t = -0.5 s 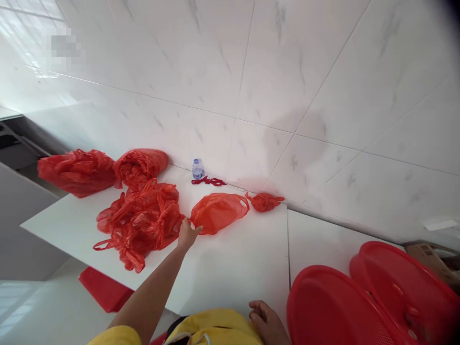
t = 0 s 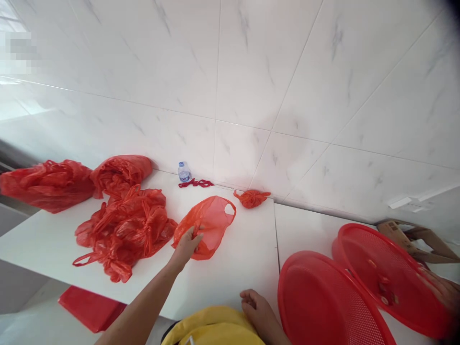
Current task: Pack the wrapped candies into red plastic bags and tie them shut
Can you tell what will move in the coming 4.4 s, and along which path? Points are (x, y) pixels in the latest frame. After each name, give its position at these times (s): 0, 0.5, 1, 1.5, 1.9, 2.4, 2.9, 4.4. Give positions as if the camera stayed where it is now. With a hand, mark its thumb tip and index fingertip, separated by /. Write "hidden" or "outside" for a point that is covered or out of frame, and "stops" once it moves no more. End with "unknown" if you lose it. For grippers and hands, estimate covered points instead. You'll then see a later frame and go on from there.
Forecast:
red plastic bag: (206, 225) (231, 267) (253, 238) (239, 273) (239, 283) (236, 288) (241, 273) (232, 256)
round red plastic basket: (331, 305) (331, 305) (331, 305) (331, 305) (331, 305) (331, 305) (331, 305) (345, 337)
left hand: (203, 233)/(204, 229) (213, 251)/(217, 244) (212, 241)/(209, 239) (206, 276)/(205, 281) (212, 257)/(205, 265) (202, 261)/(194, 273) (197, 252)/(199, 255) (214, 248)/(213, 247)
right hand: (246, 305)/(240, 297) (261, 268)/(266, 253) (302, 265)/(296, 249) (279, 277)/(271, 276) (273, 289)/(276, 272) (277, 313)/(276, 313) (279, 272)/(279, 269) (277, 315)/(282, 296)

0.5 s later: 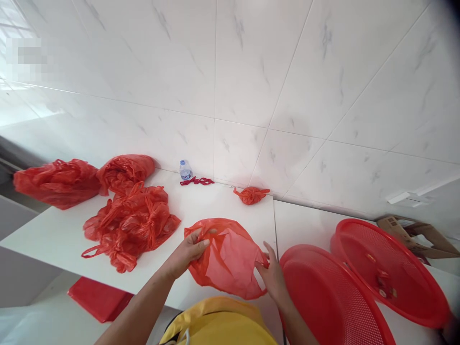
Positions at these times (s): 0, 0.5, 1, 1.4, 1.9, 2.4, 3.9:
red plastic bag: (229, 257) (248, 227) (236, 262) (236, 271) (233, 276) (238, 262) (228, 247)
round red plastic basket: (333, 301) (333, 301) (333, 301) (333, 301) (333, 301) (333, 301) (333, 317)
left hand: (210, 240)/(215, 235) (209, 231)/(207, 229) (205, 265)/(204, 270) (211, 247)/(203, 255) (201, 251)/(193, 263) (197, 244)/(198, 246) (212, 240)/(211, 239)
right hand: (257, 259)/(263, 245) (293, 251)/(288, 237) (274, 266)/(267, 266) (268, 277)/(273, 263) (272, 299)/(271, 300) (275, 262)/(275, 260) (273, 303)/(278, 285)

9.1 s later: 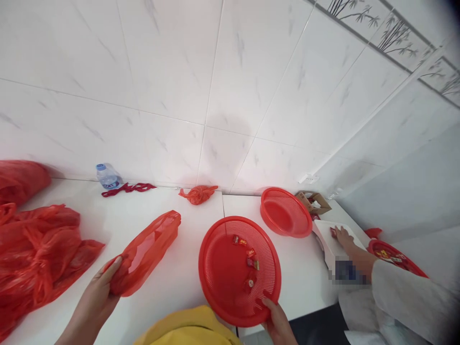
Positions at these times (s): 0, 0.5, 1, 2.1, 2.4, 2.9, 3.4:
red plastic bag: (147, 252) (175, 242) (171, 253) (173, 254) stops
round red plastic basket: (239, 270) (257, 283) stops
left hand: (125, 258)/(128, 255) (153, 253)/(152, 252) (146, 270)/(146, 266) (153, 269)/(151, 265) (155, 268)/(152, 264) stops
right hand: (260, 297)/(259, 292) (282, 302)/(288, 289) (262, 307)/(259, 278) (265, 280)/(259, 278) (267, 278)/(263, 277) (257, 296)/(260, 281) (256, 284)/(253, 277)

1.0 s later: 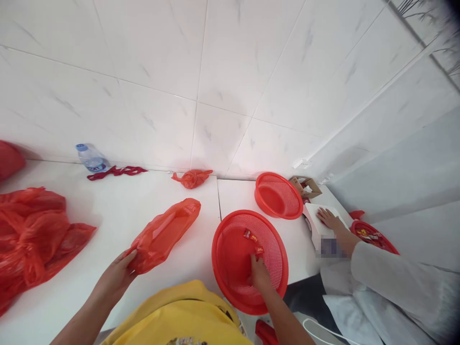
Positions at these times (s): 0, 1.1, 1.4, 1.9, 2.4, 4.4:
left hand: (140, 251)/(140, 247) (147, 250)/(144, 247) stops
right hand: (252, 279)/(251, 256) (256, 256)/(251, 255) (258, 255)/(255, 254) (249, 270)/(251, 258) (248, 260)/(245, 254) (248, 239)/(247, 237)

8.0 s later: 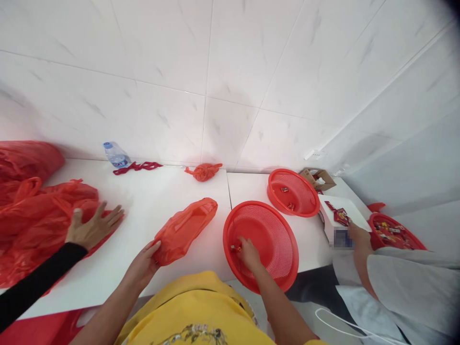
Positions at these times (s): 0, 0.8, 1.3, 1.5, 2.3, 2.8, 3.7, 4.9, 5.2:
red plastic bag: (185, 230) (181, 232) (184, 230) (184, 229) (186, 223) (182, 226) (180, 227) (180, 228) (181, 248)
left hand: (164, 243)/(165, 238) (161, 243)/(162, 239) (163, 240)/(163, 237) (163, 238)/(164, 234) (169, 229)/(176, 224) (160, 229)/(167, 223) (156, 230)/(162, 224) (124, 224)/(134, 217) (163, 231)/(166, 233)
right hand: (238, 251)/(238, 246) (249, 244)/(249, 242) (239, 242)/(240, 240) (238, 234)/(237, 231) (207, 217)/(209, 218) (208, 215)/(209, 214) (209, 204)/(209, 205) (222, 210)/(232, 214) (209, 213)/(205, 221)

